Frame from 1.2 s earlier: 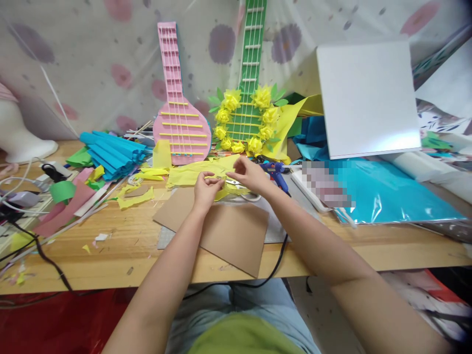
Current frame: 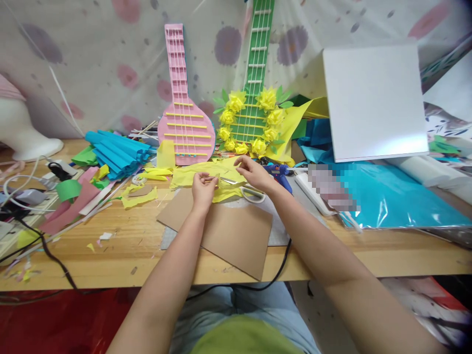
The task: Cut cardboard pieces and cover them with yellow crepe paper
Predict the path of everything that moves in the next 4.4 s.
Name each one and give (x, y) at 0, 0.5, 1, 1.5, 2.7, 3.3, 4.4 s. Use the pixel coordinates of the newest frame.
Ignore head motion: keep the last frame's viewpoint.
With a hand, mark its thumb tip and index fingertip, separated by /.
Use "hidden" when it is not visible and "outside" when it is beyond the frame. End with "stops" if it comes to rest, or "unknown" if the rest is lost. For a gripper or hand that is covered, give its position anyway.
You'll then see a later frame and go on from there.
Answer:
brown cardboard sheet: (229, 234) (229, 234) (229, 234) (223, 230) (228, 250) (234, 235) (233, 238)
curved yellow-covered cardboard piece: (223, 174) (207, 165) (224, 180) (242, 195) (255, 161) (207, 190) (201, 197)
left hand: (219, 177)/(207, 175) (196, 172)/(194, 168) (214, 187)/(208, 192) (185, 194)/(180, 191) (160, 208)/(161, 203) (194, 223)/(186, 223) (196, 204)/(196, 189)
right hand: (237, 169)/(236, 167) (240, 176)/(238, 179) (234, 182)/(240, 182) (240, 185)/(241, 194) (256, 157)/(258, 162) (208, 189)/(212, 193) (237, 169)/(238, 169)

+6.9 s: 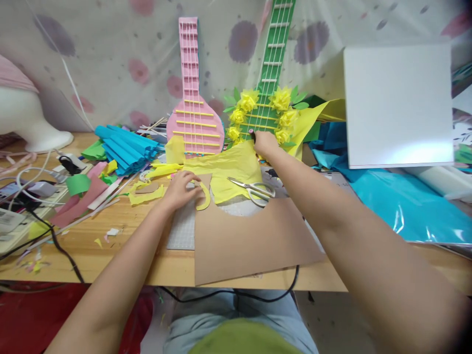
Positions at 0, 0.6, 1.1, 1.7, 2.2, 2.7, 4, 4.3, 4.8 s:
black marker pen: (252, 136) (228, 168) (221, 174) (220, 176) (220, 176) (225, 183) (219, 208) (219, 210) (227, 195)
yellow crepe paper sheet: (230, 169) (224, 178) stops
left hand: (200, 188)/(200, 182) (206, 203)/(206, 190) stops
right hand: (257, 142)/(256, 138) (221, 163)/(223, 169) (215, 174)/(216, 175) (214, 176)/(214, 177) (213, 177)/(213, 178) (219, 185)/(219, 186) (213, 215)/(209, 209) (215, 216)/(210, 210) (221, 199)/(221, 199)

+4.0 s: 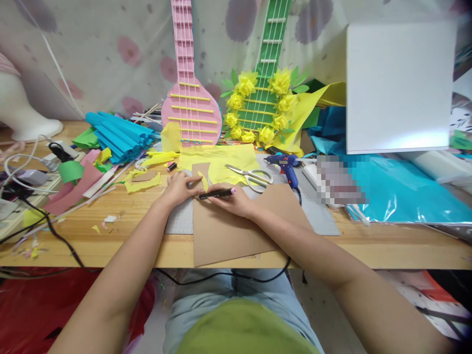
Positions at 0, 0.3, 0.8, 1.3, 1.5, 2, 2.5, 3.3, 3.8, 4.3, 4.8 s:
black marker pen: (216, 194) (216, 195) (224, 181) (229, 175) (229, 172) (226, 175) (225, 176) (224, 180) (229, 179) (223, 159) (208, 150)
right hand: (211, 199)/(206, 195) (212, 200)/(207, 196) (218, 185)/(219, 185) (221, 175)/(222, 177) (222, 173)/(223, 174) (219, 177)/(218, 176) (219, 178)/(218, 178) (217, 182)/(217, 180) (223, 181)/(222, 182) (216, 157)/(220, 165) (201, 145)/(204, 151)

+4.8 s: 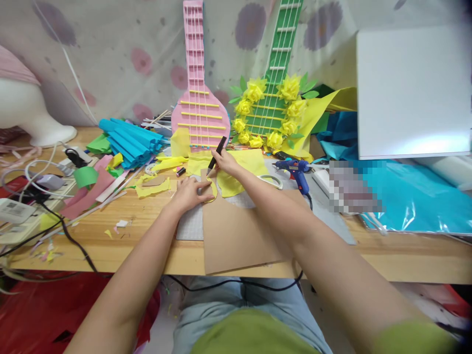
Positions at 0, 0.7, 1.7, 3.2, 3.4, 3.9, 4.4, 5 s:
black marker pen: (217, 155) (204, 153) (212, 155) (208, 165) (204, 166) (223, 154) (214, 156) (201, 159)
left hand: (213, 195)/(210, 183) (214, 196)/(211, 183) (214, 196)/(210, 184) (213, 196)/(209, 187) (213, 196)/(208, 189) (213, 196)/(210, 183) (213, 196)/(211, 183) (214, 196)/(211, 193)
right hand: (210, 150)/(213, 156) (196, 155)/(201, 158) (205, 154)/(208, 155) (203, 174)/(206, 169) (201, 178)/(201, 172) (215, 151)/(219, 154) (207, 156)/(210, 152) (196, 166)/(197, 161)

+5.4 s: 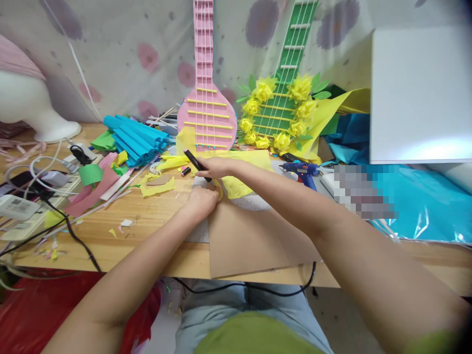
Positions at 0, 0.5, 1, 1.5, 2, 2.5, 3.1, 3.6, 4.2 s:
curved yellow-covered cardboard piece: (220, 191) (220, 191) (219, 190) (220, 191) (215, 197) (215, 198) (217, 197) (218, 194) (212, 199)
black marker pen: (197, 164) (197, 168) (198, 158) (239, 154) (226, 178) (225, 178) (225, 175) (218, 170) (216, 176)
left hand: (214, 195)/(217, 190) (215, 195)/(215, 190) (219, 197)/(216, 193) (217, 194)/(218, 190) (208, 196)/(215, 194) (210, 204)/(211, 196) (209, 204)/(212, 193) (209, 204)/(213, 193) (202, 196)/(206, 195)
right hand: (198, 175)/(198, 169) (198, 179)/(197, 173) (196, 166)/(193, 160) (228, 156)/(233, 156) (218, 183)/(220, 184) (216, 184)/(216, 184) (217, 181)/(219, 181) (213, 179)/(217, 176) (208, 186)/(211, 185)

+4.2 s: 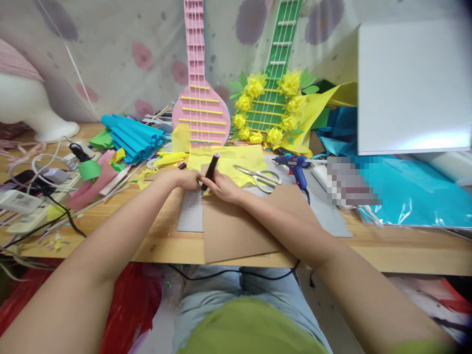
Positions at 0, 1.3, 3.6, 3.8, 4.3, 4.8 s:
curved yellow-covered cardboard piece: (207, 193) hidden (211, 189) (215, 184) (224, 185) (224, 185)
black marker pen: (210, 170) (199, 171) (212, 166) (245, 153) (258, 161) (261, 161)
right hand: (202, 179)/(205, 179) (194, 182)/(193, 174) (203, 175)/(205, 170) (235, 157)/(238, 156) (248, 162)/(251, 162) (258, 156)/(252, 160)

